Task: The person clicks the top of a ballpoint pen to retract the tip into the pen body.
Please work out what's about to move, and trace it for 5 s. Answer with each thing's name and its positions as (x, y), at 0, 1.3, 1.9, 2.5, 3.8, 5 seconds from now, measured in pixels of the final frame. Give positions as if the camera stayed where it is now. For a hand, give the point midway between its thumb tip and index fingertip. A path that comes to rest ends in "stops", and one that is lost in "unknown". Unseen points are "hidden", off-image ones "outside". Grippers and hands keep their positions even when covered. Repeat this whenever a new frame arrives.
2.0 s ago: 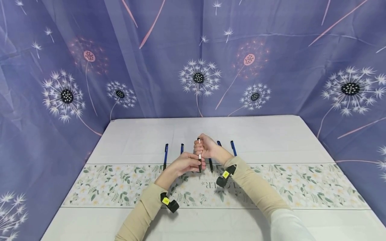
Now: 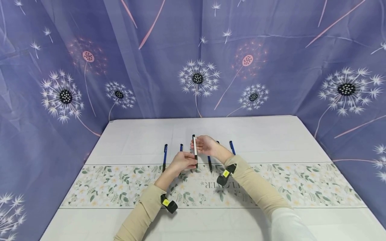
left hand: (199, 160) (198, 162) (196, 159) (199, 153) (210, 164) (213, 165)
right hand: (196, 140) (199, 140) (198, 139) (204, 137) (209, 137) (211, 141)

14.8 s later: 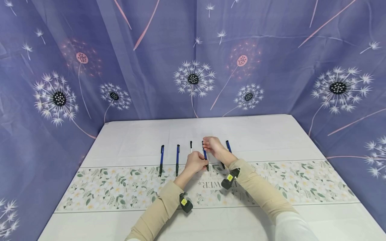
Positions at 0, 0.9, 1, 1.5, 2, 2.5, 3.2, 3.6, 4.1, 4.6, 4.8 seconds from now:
blue ballpoint pen: (223, 165) (223, 165) (223, 165) (223, 165) (223, 165) (223, 165) (217, 154) stops
left hand: (209, 161) (211, 153) (211, 153) (214, 155) (219, 157) (222, 159) (224, 161) stops
right hand: (206, 139) (210, 138) (211, 137) (213, 135) (215, 137) (218, 138) stops

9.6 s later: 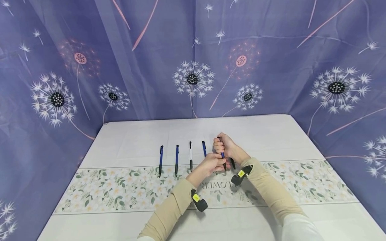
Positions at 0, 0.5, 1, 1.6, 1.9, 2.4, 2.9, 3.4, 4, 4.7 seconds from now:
left hand: (229, 160) (229, 160) (226, 158) (226, 158) (227, 157) (227, 158) (224, 157) (224, 158) (223, 157) (225, 151)

